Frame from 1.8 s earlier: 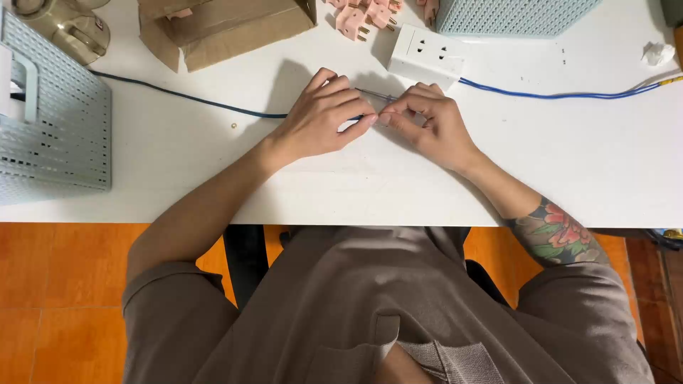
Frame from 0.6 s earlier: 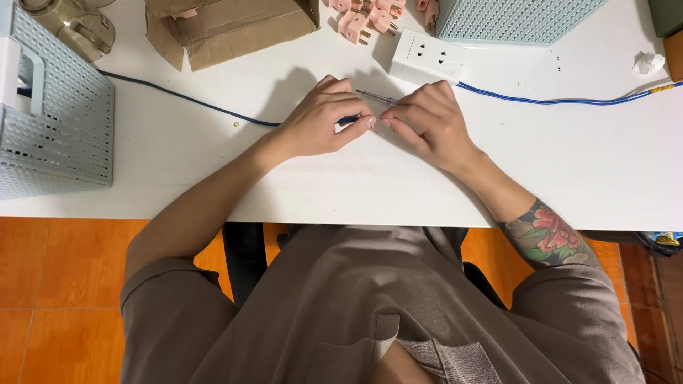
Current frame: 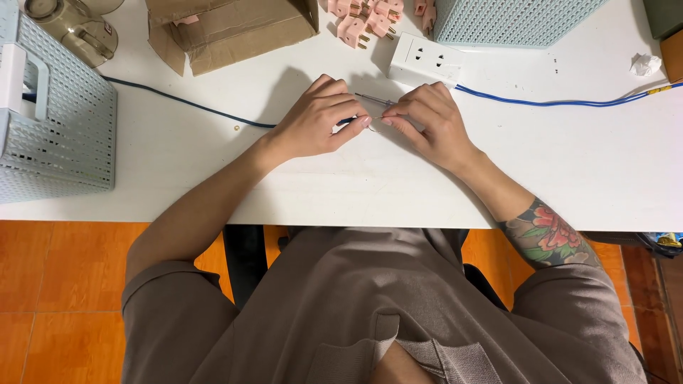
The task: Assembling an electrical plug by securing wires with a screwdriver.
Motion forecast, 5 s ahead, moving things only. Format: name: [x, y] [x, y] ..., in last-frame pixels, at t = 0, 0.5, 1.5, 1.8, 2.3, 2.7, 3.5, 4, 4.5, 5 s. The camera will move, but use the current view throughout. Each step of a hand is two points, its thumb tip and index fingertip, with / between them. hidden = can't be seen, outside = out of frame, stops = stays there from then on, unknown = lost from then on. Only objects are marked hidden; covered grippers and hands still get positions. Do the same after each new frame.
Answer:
dark blue cable with stripped ends: [224, 114] [224, 115] [224, 113] [224, 112] [225, 112] [226, 112] [229, 107] [230, 107] [227, 103] [231, 98]
clear-handled screwdriver: [391, 103] [391, 103] [391, 103] [391, 103] [391, 103] [391, 103] [391, 103] [391, 103] [389, 104] [407, 99]
left hand: [369, 119]/[358, 124] [372, 117]/[364, 121] [367, 116]/[350, 125] [367, 119]/[354, 121] [365, 102]/[352, 115] [366, 107]/[355, 117] [365, 110]/[356, 112] [364, 107]/[355, 112] [355, 102]/[341, 110] [345, 59]/[357, 26]
right hand: [384, 119]/[386, 114] [383, 120]/[384, 122] [385, 112]/[388, 112] [386, 111]/[390, 114] [378, 119]/[383, 106] [379, 115]/[381, 111] [383, 113]/[382, 120] [383, 109]/[382, 120] [382, 106]/[381, 113] [409, 109]/[419, 106]

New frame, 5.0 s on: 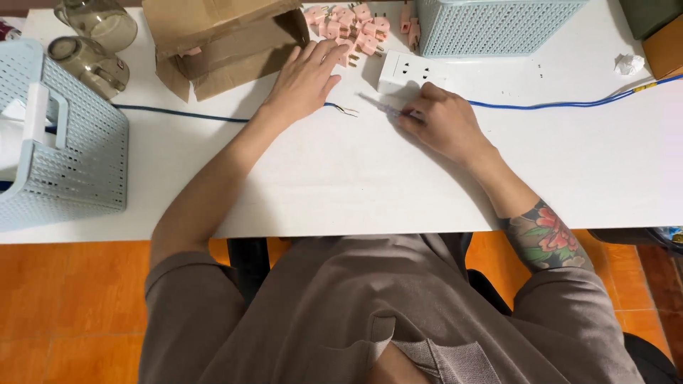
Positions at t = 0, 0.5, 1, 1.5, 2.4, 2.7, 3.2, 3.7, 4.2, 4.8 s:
clear-handled screwdriver: [393, 110] [410, 81] [448, 68] [405, 115] [412, 105] [399, 118] [385, 124] [381, 119] stops
pink two-pin plug: [345, 52] [340, 62] [349, 106] [356, 125] [355, 124] [359, 131] [360, 136] [364, 141] stops
left hand: [336, 77]/[345, 47] [344, 73]/[341, 57] [356, 104]/[363, 108] [371, 137]/[369, 109] [370, 138]/[369, 113] [374, 145]/[373, 116] [375, 151]/[373, 120] [377, 155]/[368, 144] stops
right hand: [400, 120]/[409, 116] [417, 94]/[421, 89] [447, 63]/[441, 75] [412, 121]/[418, 97] [418, 107]/[426, 86] [400, 122]/[408, 105] [394, 126]/[393, 107] [374, 122]/[375, 105] [375, 110]/[362, 94] [380, 118]/[368, 96]

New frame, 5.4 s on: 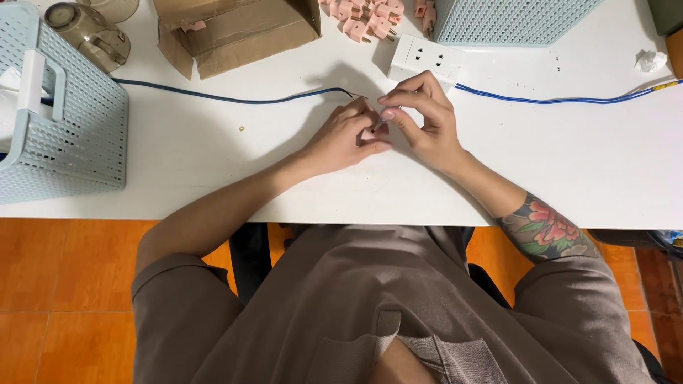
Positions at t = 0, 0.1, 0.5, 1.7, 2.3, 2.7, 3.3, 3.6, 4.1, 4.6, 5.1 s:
clear-handled screwdriver: [384, 117] [391, 107] [387, 113] [388, 117] [391, 111] [391, 111] [434, 91] [426, 106] [410, 135] [396, 141] [397, 124]
pink two-pin plug: [372, 131] [370, 130] [373, 131] [375, 134] [374, 134] [376, 136] [376, 121] [373, 126] [352, 95] stops
small metal screw: hidden hidden hidden hidden hidden hidden [367, 131] [367, 131] [367, 131] [358, 129] [359, 115]
left hand: [390, 147]/[376, 134] [380, 141]/[382, 119] [376, 148]/[373, 132] [374, 144]/[374, 134] [376, 146]/[374, 132] [377, 149]/[376, 129] [377, 124]/[381, 122] [372, 113]/[371, 119] [344, 80]/[355, 87] stops
right hand: [389, 111]/[382, 96] [395, 106]/[388, 85] [392, 109]/[384, 97] [387, 117]/[385, 98] [388, 116]/[390, 94] [386, 119]/[391, 90] [413, 85]/[417, 65] [409, 97]/[399, 92] [389, 140]/[374, 137] [372, 141]/[361, 134] [379, 121]/[377, 121]

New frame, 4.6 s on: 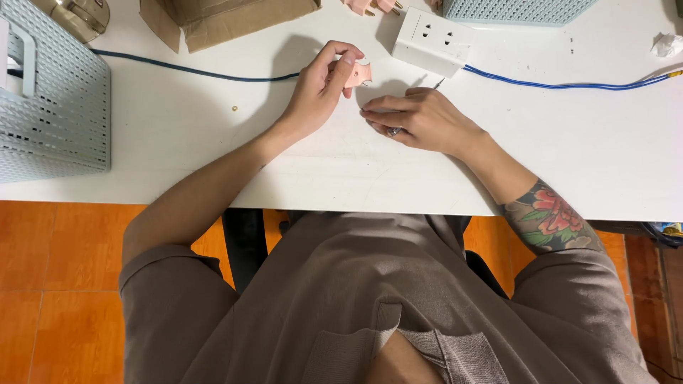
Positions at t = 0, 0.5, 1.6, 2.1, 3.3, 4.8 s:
clear-handled screwdriver: [401, 125] [403, 105] [416, 105] [414, 117] [433, 80] [432, 62]
pink two-pin plug: [357, 74] [357, 74] [374, 96] [375, 101] [379, 125] [374, 126]
pink plug cover: hidden hidden [379, 97] [383, 102] [404, 83] [403, 84]
small metal screw: [362, 111] [362, 95] hidden hidden hidden hidden
left hand: [349, 57]/[359, 64] [349, 58]/[357, 64] [374, 91]/[383, 104] [380, 93]/[379, 115] [384, 129]/[388, 121] [384, 137]/[382, 120]
right hand: [376, 124]/[365, 116] [383, 102]/[381, 102] [375, 119]/[386, 72] [373, 124]/[382, 89] [416, 76]/[429, 93] [415, 66]/[424, 29]

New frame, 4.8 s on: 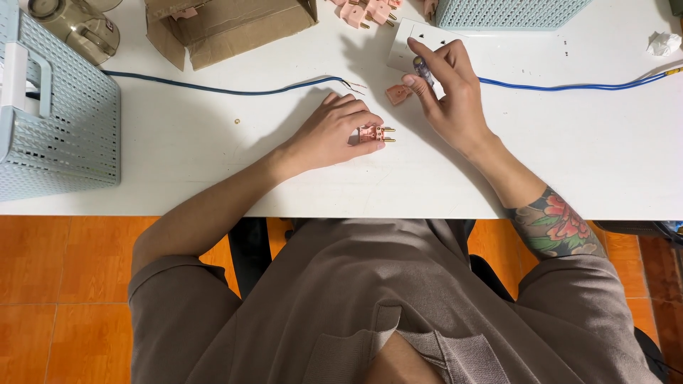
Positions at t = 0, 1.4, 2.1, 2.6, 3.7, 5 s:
clear-handled screwdriver: [424, 71] [402, 103] [395, 110] [398, 105] [398, 103] [397, 109]
right hand: [408, 76]/[414, 40] [400, 104]/[401, 80] [409, 107]/[393, 91] [405, 103]/[394, 81] [395, 106]/[398, 77] [385, 112]/[399, 91]

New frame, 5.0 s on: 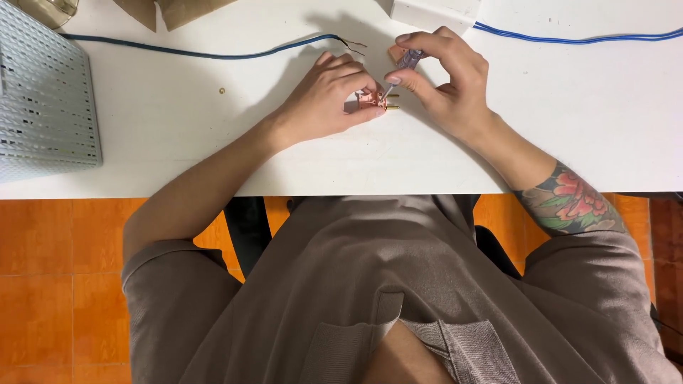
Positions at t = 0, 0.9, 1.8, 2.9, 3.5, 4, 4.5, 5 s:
pink two-pin plug: [374, 100] [373, 97] [374, 100] [372, 94] [384, 87] [388, 90] stops
left hand: [383, 112]/[372, 101] [383, 108]/[376, 98] [383, 110]/[375, 99] [384, 104]/[373, 98] [389, 98]/[381, 85] [388, 100]/[381, 84] [387, 101]/[382, 87] [392, 99]/[386, 79]
right hand: [388, 73]/[405, 46] [398, 62]/[395, 32] [401, 68]/[391, 46] [397, 62]/[389, 46] [401, 68]/[394, 50] [404, 69]/[389, 56] [405, 74]/[400, 44] [403, 73]/[401, 46]

